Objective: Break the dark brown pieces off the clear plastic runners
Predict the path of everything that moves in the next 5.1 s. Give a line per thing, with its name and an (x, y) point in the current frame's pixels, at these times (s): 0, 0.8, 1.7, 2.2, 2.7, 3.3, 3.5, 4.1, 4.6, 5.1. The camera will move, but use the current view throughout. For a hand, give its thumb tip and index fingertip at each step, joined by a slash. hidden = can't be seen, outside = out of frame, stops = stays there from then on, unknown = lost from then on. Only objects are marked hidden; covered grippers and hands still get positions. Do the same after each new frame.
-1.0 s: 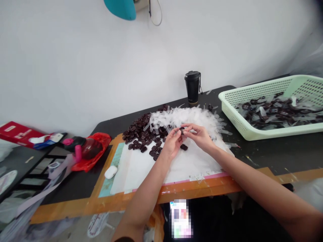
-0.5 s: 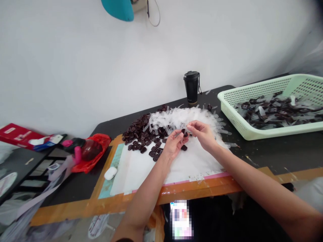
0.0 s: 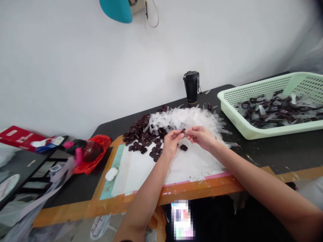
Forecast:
left hand: (185, 135)/(182, 133) (185, 135)/(183, 133) (179, 134)/(179, 135) (178, 129)/(177, 139) (185, 223)/(189, 216) (182, 224)/(184, 210) (181, 218)/(181, 203) (182, 225)/(186, 213) (181, 147)/(187, 145) (179, 135)/(175, 136)
right hand: (185, 132)/(188, 136) (185, 134)/(186, 135) (183, 139)/(182, 136) (183, 139)/(186, 140) (198, 120)/(195, 122) (193, 124)/(194, 130) (192, 125)/(192, 129) (188, 132)/(190, 135) (195, 141)/(189, 142) (185, 142)/(186, 144)

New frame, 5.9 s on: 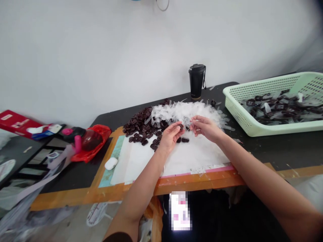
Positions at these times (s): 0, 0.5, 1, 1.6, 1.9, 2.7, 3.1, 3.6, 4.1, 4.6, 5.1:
left hand: (181, 127)/(181, 123) (182, 128)/(179, 124) (186, 131)/(181, 126) (187, 133)/(183, 127) (185, 132)/(182, 126) (181, 130)/(181, 130) (181, 130)/(182, 127) (182, 130)/(182, 128) (179, 131)/(181, 131) (181, 131)/(182, 133) (182, 128)/(181, 129)
right hand: (191, 121)/(191, 123) (187, 129)/(187, 131) (187, 130)/(191, 135) (188, 132)/(194, 136) (187, 132)/(191, 138) (185, 131)/(188, 137) (185, 131)/(186, 136) (186, 129)/(186, 132) (184, 132)/(184, 135) (184, 134)/(180, 127) (185, 129)/(184, 131)

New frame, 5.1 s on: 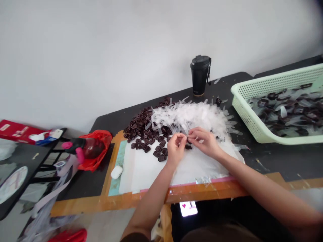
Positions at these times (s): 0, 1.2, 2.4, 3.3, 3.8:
left hand: (187, 138)/(186, 138) (188, 139)/(186, 133) (190, 141)/(187, 140) (180, 136)/(179, 138) (186, 143)/(188, 143)
right hand: (190, 140)/(189, 141) (192, 137)/(193, 140) (192, 137)/(193, 138) (188, 145)/(191, 145) (196, 135)/(192, 132)

